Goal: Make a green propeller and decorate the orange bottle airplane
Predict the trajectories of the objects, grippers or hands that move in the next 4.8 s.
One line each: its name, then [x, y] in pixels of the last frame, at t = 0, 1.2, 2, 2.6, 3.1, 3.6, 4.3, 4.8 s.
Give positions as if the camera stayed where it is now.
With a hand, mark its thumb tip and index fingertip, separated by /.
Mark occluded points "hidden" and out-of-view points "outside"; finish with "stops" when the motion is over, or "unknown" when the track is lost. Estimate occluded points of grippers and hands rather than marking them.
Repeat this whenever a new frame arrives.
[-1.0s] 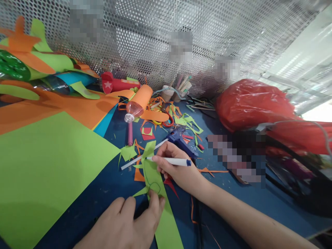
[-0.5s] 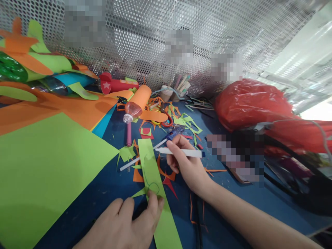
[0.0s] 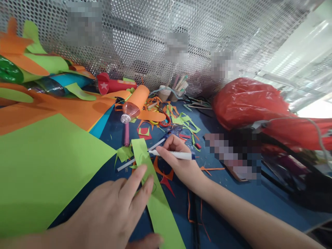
green paper strip with drawn propeller: hidden [155, 193] [154, 194] [155, 194] [154, 195] [154, 194] [160, 209] [152, 205]
white marker with blue end: [172, 154] [167, 157] [167, 158] [171, 158] [172, 161] [173, 166] [185, 148] [183, 148]
right hand: [156, 146]/[167, 151] [151, 151]/[162, 154] [152, 151]/[163, 156] [158, 153]/[168, 157] [162, 159]/[172, 161] [162, 166]/[171, 167] [173, 132]/[165, 143] [168, 136]/[164, 142]

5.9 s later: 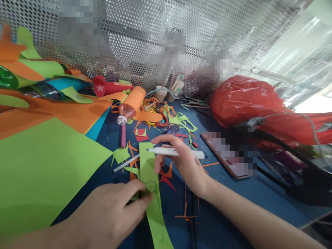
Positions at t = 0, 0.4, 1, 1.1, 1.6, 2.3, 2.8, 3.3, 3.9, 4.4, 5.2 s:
green paper strip with drawn propeller: [151, 191] [153, 192] [153, 190] [154, 191] [154, 194] [156, 201] [156, 200] [156, 200] stops
white marker with blue end: [175, 152] [170, 162] [167, 164] [167, 165] [167, 165] [165, 164] [164, 167] [163, 165] [163, 161] [165, 161] [170, 158]
left hand: [142, 205]/[151, 199] outside/[151, 202] [145, 239]/[156, 202] outside/[155, 202] outside/[157, 200] outside/[157, 201] [157, 248]/[157, 202] outside/[156, 201] [154, 241]/[157, 200] [153, 241]/[157, 200] [155, 237]/[158, 200]
right hand: [167, 143]/[155, 146] [150, 155]/[163, 161] [147, 164]/[164, 166] [146, 164]/[163, 167] [147, 163]/[160, 166] [148, 159]/[161, 165] [143, 170]/[159, 167] [143, 166]/[157, 165] [142, 160]/[152, 159] [147, 156]/[156, 159] [156, 158]/[164, 160]

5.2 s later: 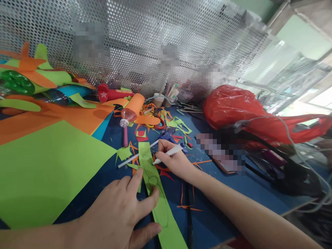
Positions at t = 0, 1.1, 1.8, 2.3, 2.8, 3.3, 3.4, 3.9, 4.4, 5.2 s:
green paper strip with drawn propeller: [157, 190] [156, 189] [165, 189] stops
white marker with blue end: [169, 154] [168, 159] [192, 133] [207, 131] [205, 146] [177, 143] [178, 143] [181, 146] [175, 151] [160, 138]
left hand: [157, 220]/[158, 191] [156, 221]/[158, 193] [151, 176]/[153, 168] [145, 156]/[151, 143] [140, 149]/[145, 142] [141, 149]/[139, 151] [141, 148]/[141, 149] [143, 152]/[144, 149] [144, 155]/[142, 156] [159, 199]/[166, 174]
right hand: [156, 154]/[163, 155] [157, 160]/[165, 160] [170, 131]/[168, 131] [178, 130]/[180, 133] [165, 139]/[170, 147] [161, 138]/[162, 145] [162, 136]/[163, 145] [160, 138]/[161, 148] [158, 140]/[157, 149] [158, 150]/[154, 148]

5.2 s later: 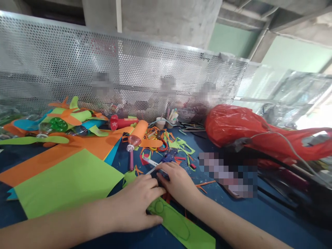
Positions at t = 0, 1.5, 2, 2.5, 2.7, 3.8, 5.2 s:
green paper strip with drawn propeller: [166, 213] [123, 145] [127, 136] [119, 119] [116, 117] [113, 113] [112, 111]
scissors with yellow and red handles: hidden hidden [169, 117] [140, 134] [137, 135] [130, 135] [132, 134]
left hand: [161, 225]/[167, 198] [130, 138]/[130, 136] [128, 129]/[128, 129] [121, 112]/[121, 114] [119, 110]/[117, 111] [112, 108]/[112, 110] [108, 106]/[109, 107]

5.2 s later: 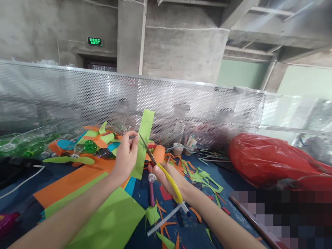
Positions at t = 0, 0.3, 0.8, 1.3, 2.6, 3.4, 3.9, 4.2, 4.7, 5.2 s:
scissors with yellow and red handles: [158, 166] [158, 166] [158, 166] [161, 163] [168, 166] [167, 166] [166, 167] [165, 165] stops
left hand: [138, 137]/[138, 138] [138, 137]/[138, 137] [138, 136]/[139, 136] [143, 139]/[140, 137] [156, 143]/[152, 142] [156, 143]/[151, 143] [152, 142]/[150, 143] stops
right hand: [151, 165]/[162, 177] [150, 166]/[161, 177] [151, 165]/[161, 176] [154, 161]/[160, 176] [159, 155]/[158, 179] [156, 155]/[162, 174] [156, 158]/[159, 175] stops

